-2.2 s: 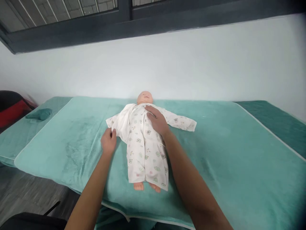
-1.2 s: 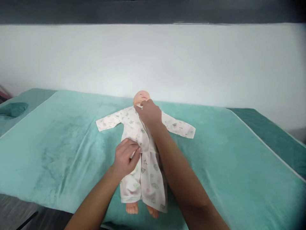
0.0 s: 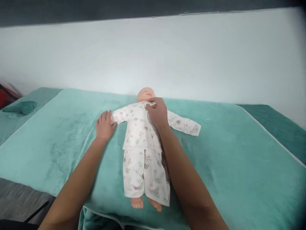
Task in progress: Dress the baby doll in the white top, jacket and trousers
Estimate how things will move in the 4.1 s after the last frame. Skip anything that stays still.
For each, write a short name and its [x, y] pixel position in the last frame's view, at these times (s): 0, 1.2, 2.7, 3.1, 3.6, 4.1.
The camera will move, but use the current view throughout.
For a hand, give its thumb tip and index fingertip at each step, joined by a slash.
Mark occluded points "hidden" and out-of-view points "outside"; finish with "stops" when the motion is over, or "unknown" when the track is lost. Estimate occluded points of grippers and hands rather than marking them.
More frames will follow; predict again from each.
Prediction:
left hand: [114, 122]/[111, 111] [145, 104]/[145, 105] [146, 102]/[149, 102] [145, 103]/[151, 101] [147, 101]/[152, 102] [147, 103]/[147, 99]
right hand: [149, 106]/[148, 102] [152, 105]/[153, 109] [149, 104]/[148, 105] [150, 105]/[149, 104] [150, 104]/[148, 105] [149, 105]/[147, 106]

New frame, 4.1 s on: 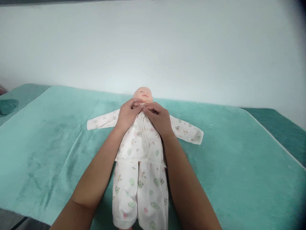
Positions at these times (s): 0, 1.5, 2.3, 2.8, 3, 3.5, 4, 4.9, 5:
left hand: [143, 106]/[144, 102] [140, 107]/[145, 106] [141, 107]/[143, 108] [140, 107]/[142, 105] [139, 107]/[145, 107] [141, 112]/[142, 116] [143, 116]/[142, 118] [145, 118]/[144, 111] [145, 118]/[143, 110]
right hand: [145, 109]/[143, 110] [147, 109]/[148, 107] [147, 109]/[146, 109] [146, 109]/[146, 109] [149, 108]/[147, 107] [139, 125]/[145, 122] [150, 116]/[150, 116] [142, 126]/[143, 118] [142, 127]/[144, 117]

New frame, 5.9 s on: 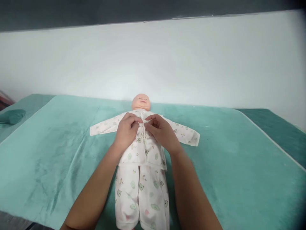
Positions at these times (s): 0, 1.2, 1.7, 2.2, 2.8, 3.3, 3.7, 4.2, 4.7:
left hand: [135, 123]/[143, 123] [143, 139]/[142, 139] [142, 138]/[139, 140] [142, 137]/[140, 141] [144, 137]/[143, 141] [141, 139]/[142, 143] [139, 140]/[141, 141] [138, 139]/[140, 137] [141, 137]/[142, 136]
right hand: [146, 123]/[146, 122] [147, 140]/[147, 141] [150, 134]/[146, 136] [147, 140]/[145, 139] [143, 142]/[146, 139] [142, 144]/[145, 140] [142, 143]/[145, 140] [142, 141]/[146, 137] [143, 139]/[146, 136]

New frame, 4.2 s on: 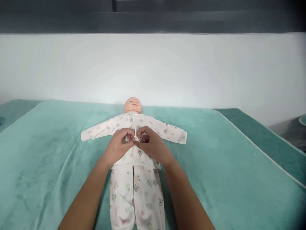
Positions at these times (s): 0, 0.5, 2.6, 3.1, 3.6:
white printed baby jacket: [135, 137] [135, 137] [130, 153] stops
left hand: [132, 140]/[133, 138] [134, 138]/[135, 137] outside outside outside

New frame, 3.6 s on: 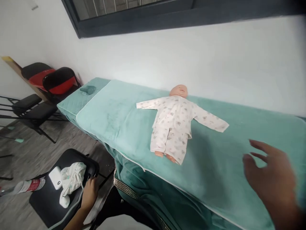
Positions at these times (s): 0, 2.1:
left hand: [95, 186]/[97, 180] [137, 104]/[136, 101]
right hand: [247, 156]/[253, 141] [225, 122]/[231, 118]

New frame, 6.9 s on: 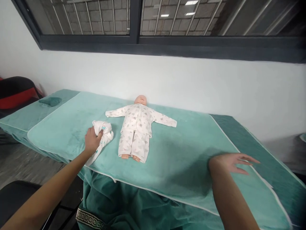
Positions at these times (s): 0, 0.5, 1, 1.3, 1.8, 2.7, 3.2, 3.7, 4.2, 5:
crumpled white garment with teal print: [102, 137] [121, 123] [170, 140] [176, 135] stops
left hand: [102, 131]/[98, 129] [115, 114]/[115, 114] [162, 140]/[161, 133] [139, 145]/[144, 142] [122, 144]/[125, 144] [138, 106]/[142, 104] [138, 106]/[141, 104] [138, 106]/[142, 104] [138, 106]/[142, 105] [140, 109]/[141, 109]
right hand: [248, 170]/[254, 170] [247, 169]/[249, 172] [230, 157]/[226, 156] [241, 152]/[223, 148] [207, 118]/[207, 118] [146, 105]/[144, 104] [144, 105]/[141, 104] [145, 105]/[142, 104] [146, 105]/[144, 103] [143, 105]/[144, 108]

